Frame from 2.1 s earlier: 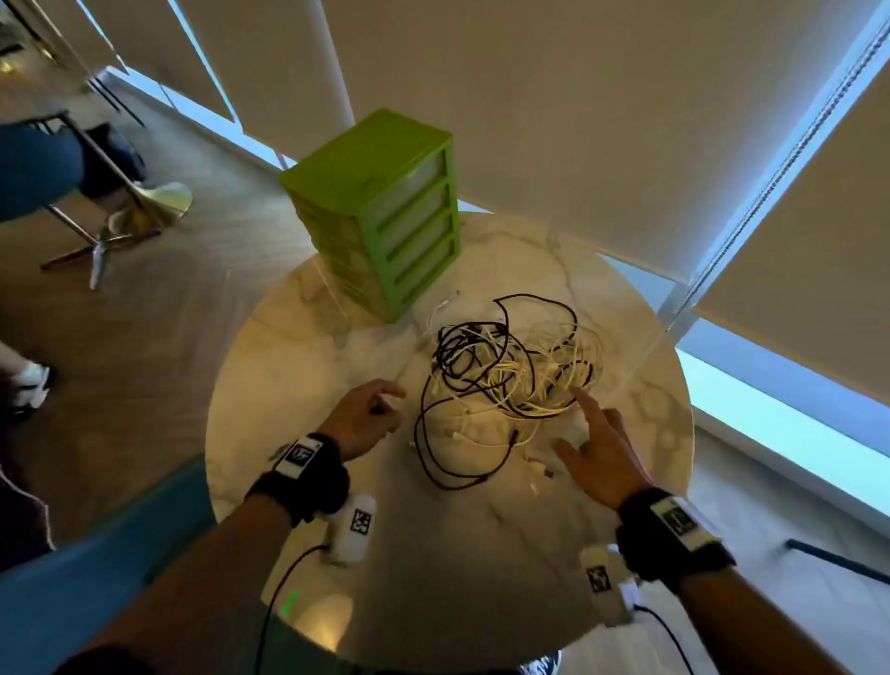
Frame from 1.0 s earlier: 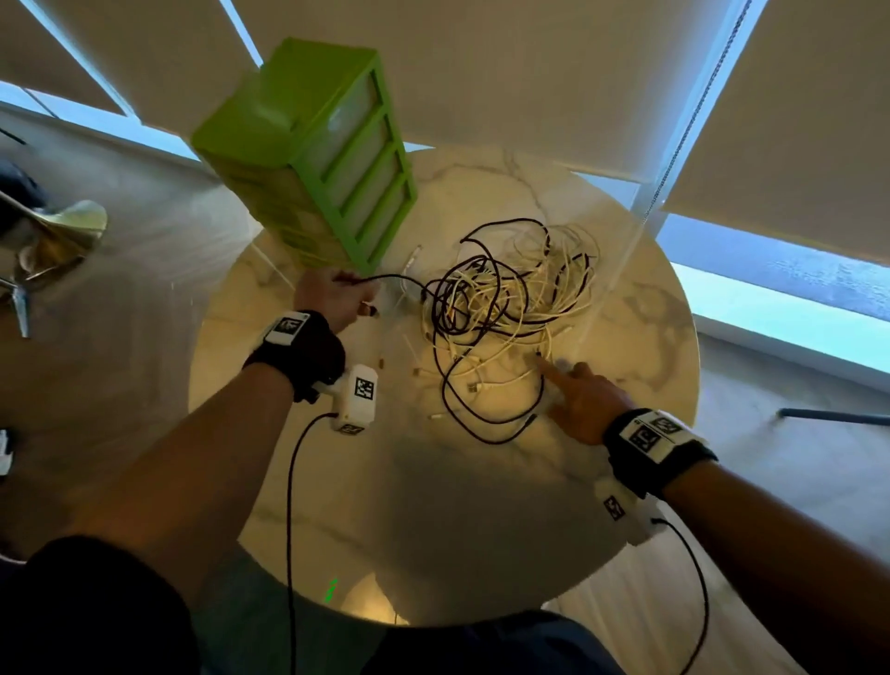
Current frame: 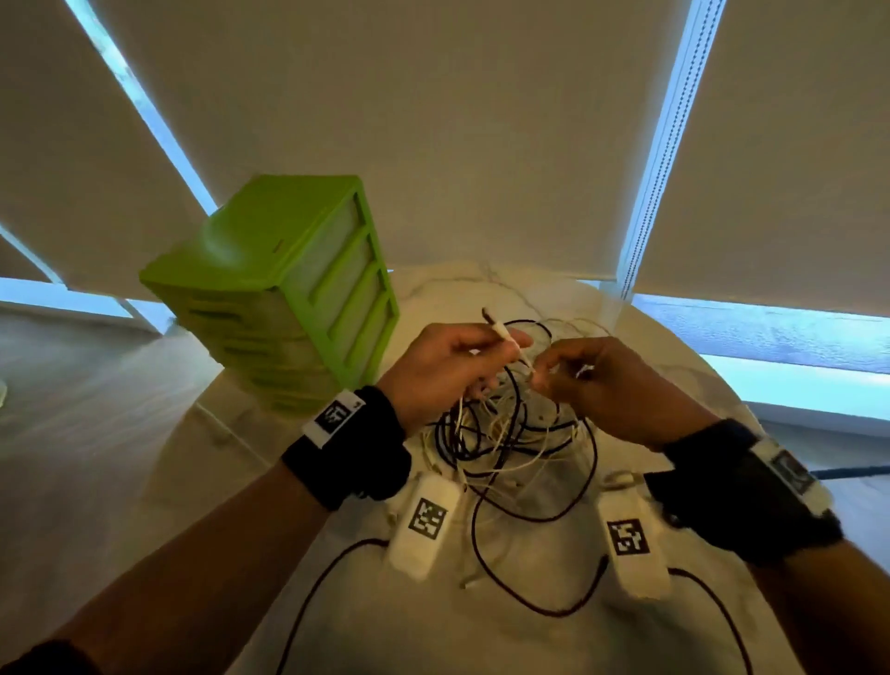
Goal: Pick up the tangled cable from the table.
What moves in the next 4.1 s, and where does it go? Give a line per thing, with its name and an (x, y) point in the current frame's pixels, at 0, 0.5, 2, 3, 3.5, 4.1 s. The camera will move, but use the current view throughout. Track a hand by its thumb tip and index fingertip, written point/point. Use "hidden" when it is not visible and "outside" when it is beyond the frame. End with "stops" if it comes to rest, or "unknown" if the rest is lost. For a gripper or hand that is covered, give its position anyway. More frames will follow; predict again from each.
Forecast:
tangle of black and white cables: (508, 425) (478, 428) (432, 472) (409, 473) (451, 459) (414, 477)
left hand: (509, 348)/(530, 344) (376, 367)/(394, 367) (426, 394)/(424, 407) (334, 348)/(332, 372) (337, 340)/(332, 356) (387, 379)/(395, 371)
right hand: (529, 380)/(530, 384) (527, 427)/(532, 434) (395, 384)/(396, 355) (410, 407)/(421, 402) (525, 378)/(521, 401) (381, 370)/(398, 397)

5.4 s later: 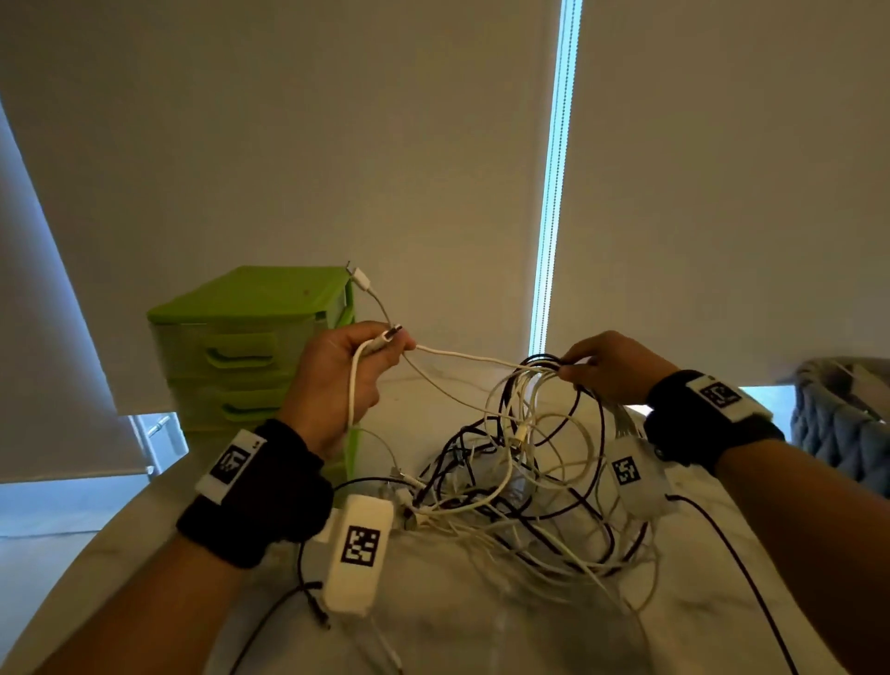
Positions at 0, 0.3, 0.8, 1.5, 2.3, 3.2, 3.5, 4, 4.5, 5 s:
tangle of black and white cables: (515, 466) (500, 481) (505, 454) (481, 434) (461, 482) (465, 432) (458, 453) (446, 475) (452, 466) (434, 482)
left hand: (407, 335)/(416, 345) (436, 346)/(446, 323) (450, 327)/(450, 322) (378, 288)/(399, 307) (393, 325)/(402, 339) (321, 293)/(339, 304) (323, 293)/(332, 308) (353, 324)/(364, 336) (260, 314)/(276, 335) (408, 353)/(404, 316)
right hand: (558, 366)/(555, 368) (484, 375)/(476, 384) (499, 277)/(489, 292) (539, 307)/(543, 331) (437, 381)/(441, 366) (587, 284)/(580, 297) (588, 345)/(585, 344) (463, 364)/(460, 362) (552, 366)/(564, 364) (415, 341)/(415, 360)

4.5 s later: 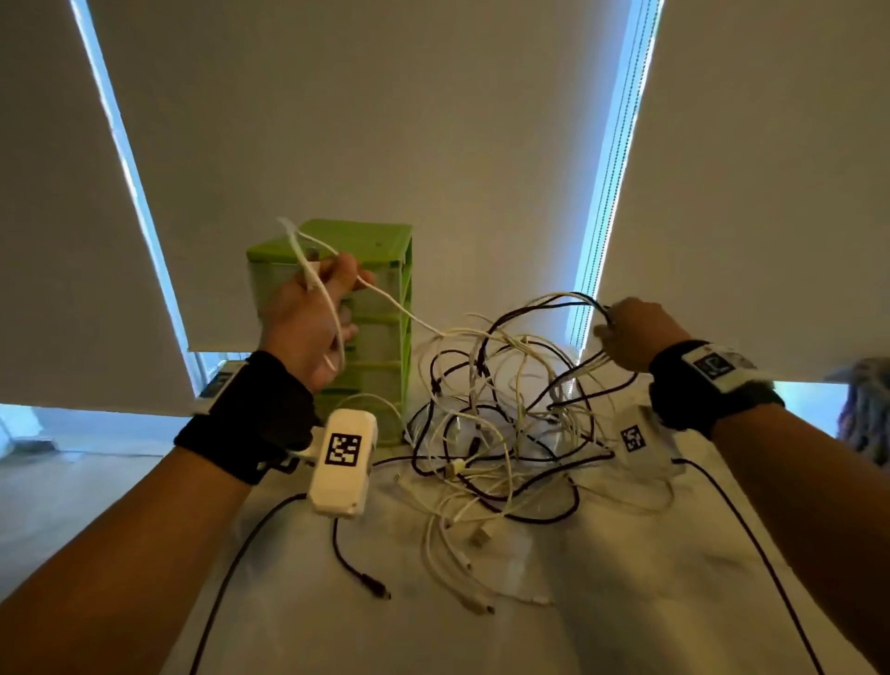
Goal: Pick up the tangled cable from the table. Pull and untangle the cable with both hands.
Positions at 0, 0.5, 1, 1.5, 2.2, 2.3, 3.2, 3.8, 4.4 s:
tangle of black and white cables: (503, 411) (493, 417) (526, 392) (542, 441) (538, 395) (540, 380) (529, 453) (529, 419) (545, 459)
left hand: (348, 257)/(365, 275) (479, 300)/(478, 266) (458, 325)/(461, 331) (571, 293)/(566, 261) (494, 225)/(508, 243) (456, 216)/(472, 236) (538, 255)/(524, 211) (488, 279)/(483, 297) (575, 297)/(581, 298)
right hand: (602, 331)/(614, 331) (483, 292)/(480, 310) (671, 84)/(659, 97) (605, 214)/(592, 225) (603, 287)/(598, 295) (639, 283)/(633, 296) (521, 266)/(518, 292) (665, 135)/(651, 146) (638, 191)/(622, 196)

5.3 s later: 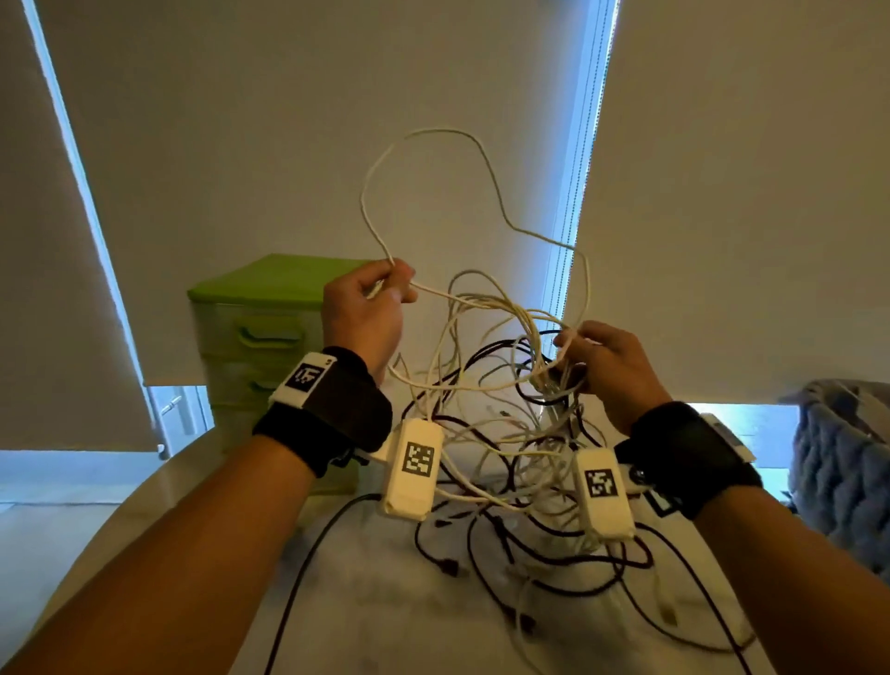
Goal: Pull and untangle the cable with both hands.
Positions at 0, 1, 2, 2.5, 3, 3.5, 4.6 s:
tangle of black and white cables: (512, 438) (518, 491) (509, 480) (497, 481) (516, 489) (539, 492) (541, 471)
white USB cable: hidden hidden hidden hidden hidden (411, 396) outside
left hand: (406, 258)/(415, 262) (394, 294)/(406, 306) (412, 393)/(399, 396) (422, 365)/(416, 384) (371, 318)/(372, 329) (396, 334)/(394, 337) outside
right hand: (561, 335)/(554, 349) (508, 379)/(501, 380) (564, 339)/(548, 339) (462, 371)/(457, 356) (476, 356)/(484, 356) (453, 352)/(431, 325) outside

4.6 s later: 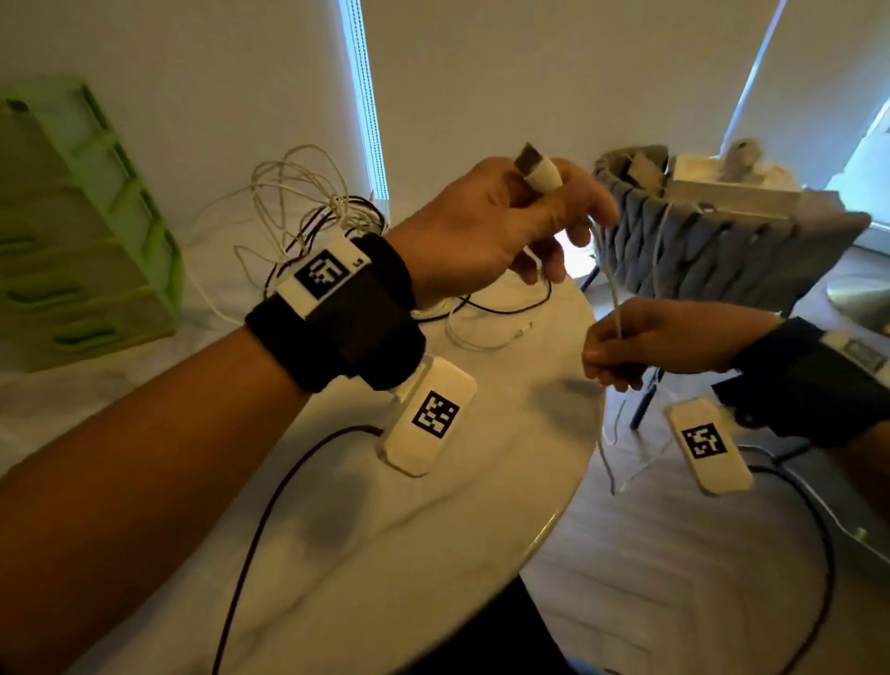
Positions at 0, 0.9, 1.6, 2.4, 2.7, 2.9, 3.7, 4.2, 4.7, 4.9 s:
tangle of black and white cables: (320, 230) (320, 230) (320, 230) (320, 230) (320, 230) (262, 254) (295, 259) (240, 243) (241, 242) (244, 214)
white USB cable: (615, 313) (532, 366) (340, 448) (250, 425) (186, 422) (211, 433) (235, 395) (271, 410) (261, 396) (255, 377)
white USB cable: hidden hidden (210, 314) (179, 302) (153, 272) (162, 269) outside (14, 196) (91, 290) (49, 252)
left hand: (586, 183)/(604, 223) (400, 221)/(411, 239) (158, 278)/(188, 282) (148, 269)/(164, 280) outside outside/(15, 238) (53, 111)/(96, 122) (252, 163)/(237, 141) (133, 115)/(140, 121) (76, 69)/(84, 75)
right hand: (582, 354)/(591, 377) (594, 398)/(594, 389) (327, 348)/(327, 337) (173, 327)/(197, 327) (250, 279)/(280, 281) (265, 174)/(286, 183) (284, 214)/(280, 212) (188, 140)/(183, 135) (336, 177)/(296, 159) (367, 130)/(341, 126)

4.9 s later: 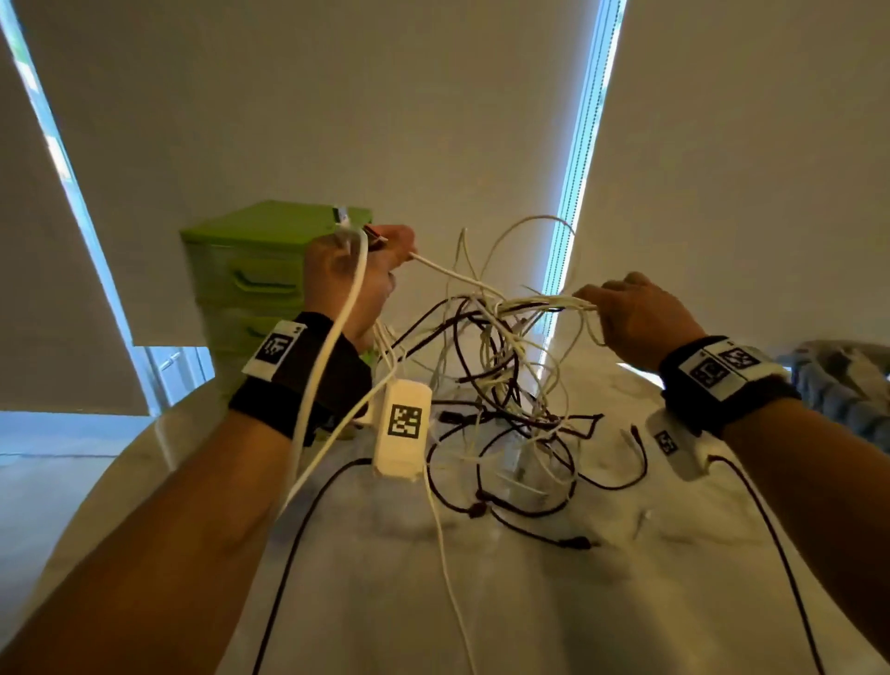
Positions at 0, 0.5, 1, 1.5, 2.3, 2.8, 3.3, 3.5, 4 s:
tangle of black and white cables: (501, 390) (496, 447) (502, 440) (494, 405) (510, 430) (504, 428) (503, 426) (501, 432) (499, 436)
white USB cable: (442, 550) (432, 562) (415, 573) (411, 550) (416, 542) (427, 528) (429, 536) (435, 543) (384, 559)
white USB cable: (320, 369) (567, 384) (599, 396) (635, 341) (677, 311) (568, 218) (586, 200) (673, 242) (824, 189)
left hand: (403, 234)/(406, 239) (508, 253)/(514, 247) (508, 328)/(502, 289) (455, 330)/(471, 287) (538, 323)/(532, 332) (482, 289)/(497, 289) (490, 276)/(497, 278) (515, 276)/(525, 273) (470, 368)/(471, 366)
right hand: (605, 307)/(576, 295) (504, 337)/(503, 303) (495, 277)/(503, 293) (593, 228)/(582, 245) (595, 197)/(607, 202) (508, 325)/(508, 320) (521, 317)/(530, 352) (500, 306)/(513, 325) (608, 194)/(601, 209)

